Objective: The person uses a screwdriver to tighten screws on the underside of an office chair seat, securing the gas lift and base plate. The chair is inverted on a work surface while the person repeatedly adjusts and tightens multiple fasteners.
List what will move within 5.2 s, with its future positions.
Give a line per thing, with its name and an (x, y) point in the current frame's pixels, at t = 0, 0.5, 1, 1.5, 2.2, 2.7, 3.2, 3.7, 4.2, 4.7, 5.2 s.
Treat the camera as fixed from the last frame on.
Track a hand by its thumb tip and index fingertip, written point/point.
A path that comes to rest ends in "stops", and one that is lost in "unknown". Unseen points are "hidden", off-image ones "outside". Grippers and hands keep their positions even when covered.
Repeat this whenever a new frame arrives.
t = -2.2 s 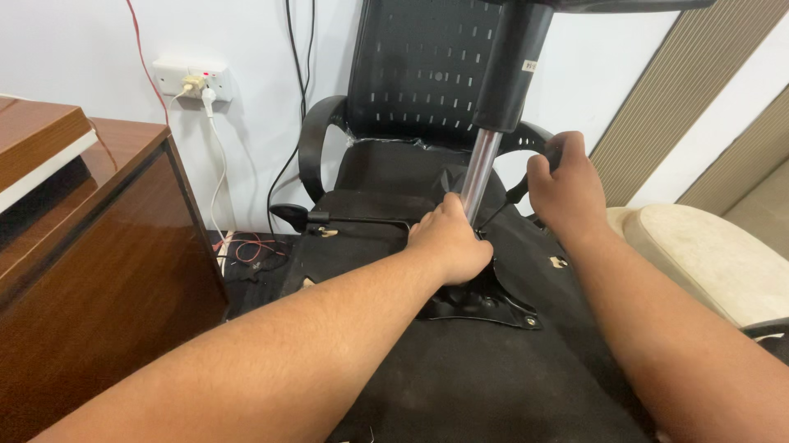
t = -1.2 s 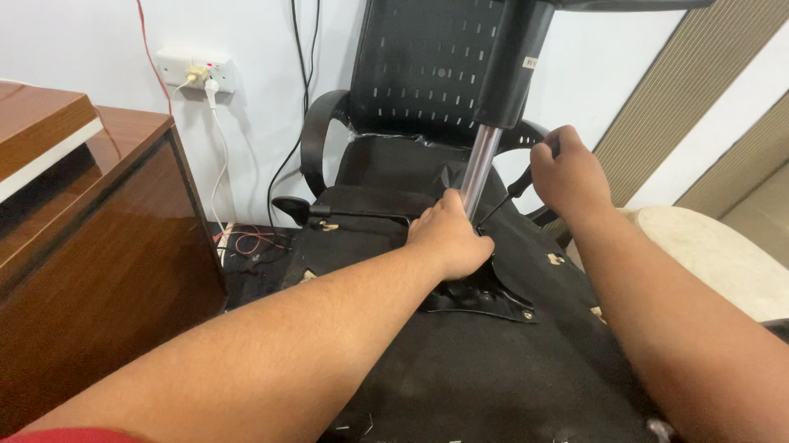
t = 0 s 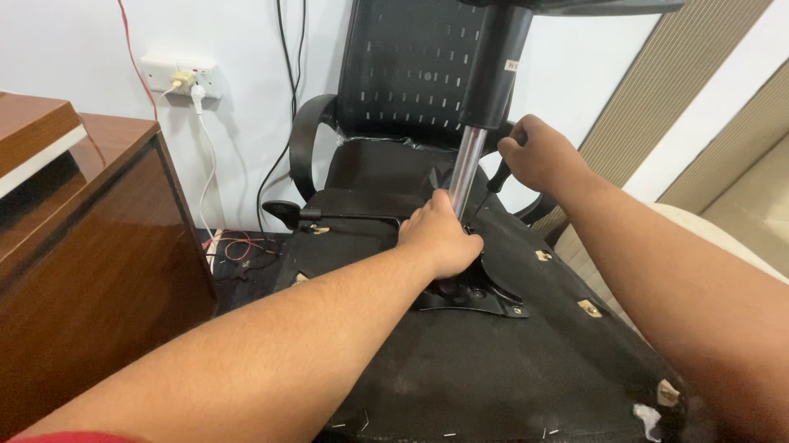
right hand: (504, 143)/(517, 144) (507, 146)/(517, 141) (512, 150)/(518, 148) (515, 160)/(525, 149) (507, 149)/(519, 146) (515, 152)/(524, 147) (511, 152)/(518, 145) (514, 150)/(524, 151) (503, 145)/(518, 148) (510, 152)/(515, 150) (502, 145)/(512, 135)

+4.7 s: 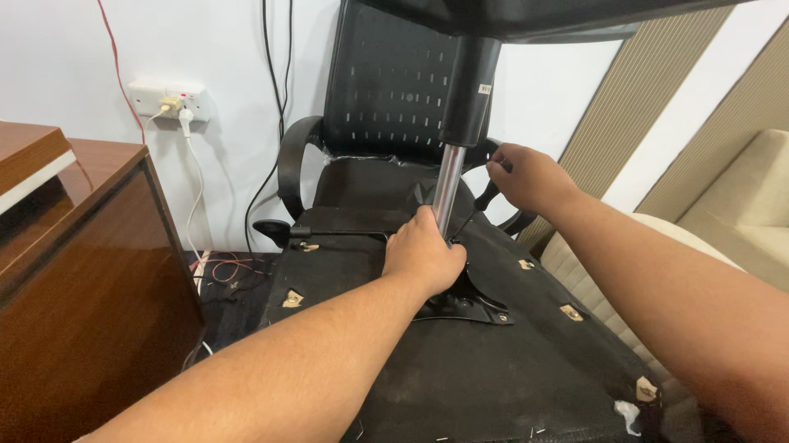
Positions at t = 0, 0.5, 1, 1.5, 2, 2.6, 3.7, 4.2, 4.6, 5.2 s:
right hand: (492, 168)/(497, 166) (484, 162)/(493, 152) (487, 171)/(494, 155) (488, 174)/(501, 162) (487, 167)/(497, 167) (487, 172)/(495, 161) (485, 170)/(492, 169) (491, 173)/(496, 160) (492, 179)/(502, 173) (494, 184)/(508, 165)

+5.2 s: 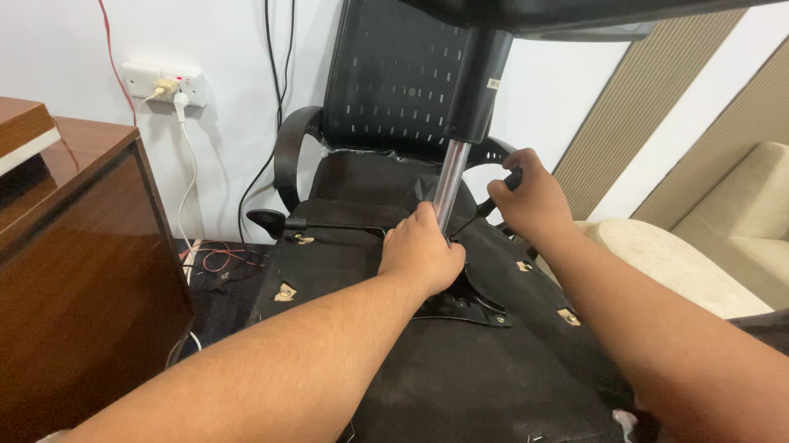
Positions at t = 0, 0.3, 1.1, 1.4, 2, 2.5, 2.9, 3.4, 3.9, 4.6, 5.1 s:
black-handled screwdriver: (488, 206) (484, 204) (489, 205) (490, 206) (495, 226) (496, 224) (508, 210) (506, 208) (485, 189) (384, 164) (374, 178)
left hand: (453, 247)/(430, 221) (454, 247)/(431, 221) (454, 248)/(431, 222) (452, 249)/(430, 223) (455, 249)/(434, 218) (451, 253)/(432, 222) (405, 191)/(401, 198) (523, 234)/(521, 199) (512, 144)/(476, 150) (392, 138)/(376, 143) (384, 154)/(367, 157)
right hand: (496, 184)/(511, 166) (491, 178)/(504, 177) (500, 179)/(514, 180) (499, 188)/(509, 175) (512, 229)/(523, 214) (514, 221)/(517, 216) (527, 208)/(543, 197) (492, 228)/(537, 199) (523, 213)/(555, 180) (466, 248)/(470, 210) (466, 250)/(468, 214)

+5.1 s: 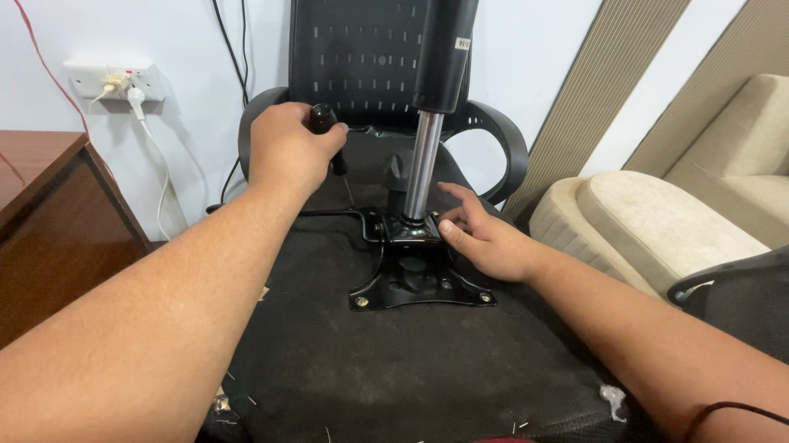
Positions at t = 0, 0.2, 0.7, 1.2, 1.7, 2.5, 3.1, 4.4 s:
left hand: (343, 131)/(327, 136) (343, 131)/(327, 136) (344, 130)/(328, 136) (334, 128)/(317, 138) (321, 124)/(309, 135) (323, 127)/(311, 140) (356, 124)/(333, 112) (343, 138)/(320, 119)

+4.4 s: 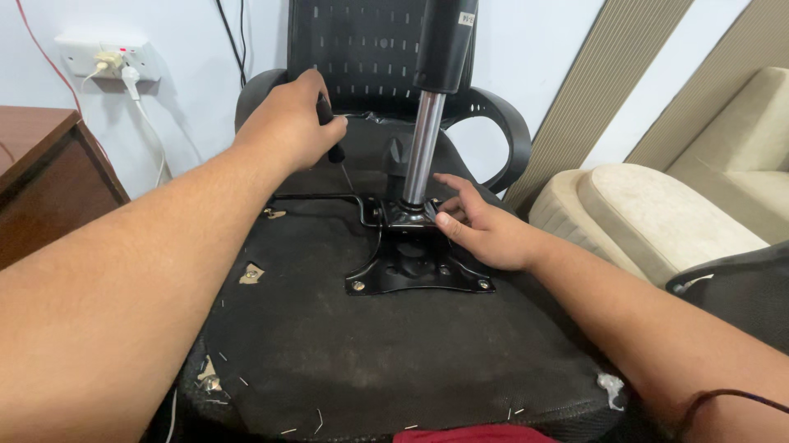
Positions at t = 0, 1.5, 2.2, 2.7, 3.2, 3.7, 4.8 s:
black-handled screwdriver: (334, 145) (335, 148) (338, 146) (347, 143) (355, 146) (338, 148) (332, 143)
left hand: (341, 123)/(317, 104) (341, 126)/(318, 109) (348, 119)/(325, 95) (373, 95)/(359, 80) (368, 98)/(375, 94) (358, 83)/(354, 85) (351, 76)/(346, 81)

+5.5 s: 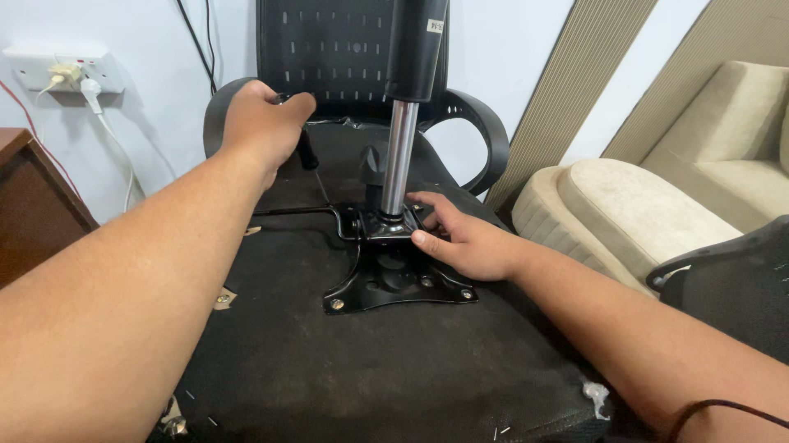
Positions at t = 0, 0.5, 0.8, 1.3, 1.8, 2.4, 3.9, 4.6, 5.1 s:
black-handled screwdriver: (306, 151) (318, 145) (324, 145) (296, 153) (316, 145) (321, 149) (309, 147) (310, 139) (297, 154)
left hand: (306, 105)/(295, 112) (321, 83)/(321, 90) (340, 81)/(336, 101) (293, 100)/(299, 111) (316, 78)/(327, 106) (342, 110)/(328, 113) (322, 112)/(309, 118) (306, 115)/(290, 118) (298, 128)/(282, 126)

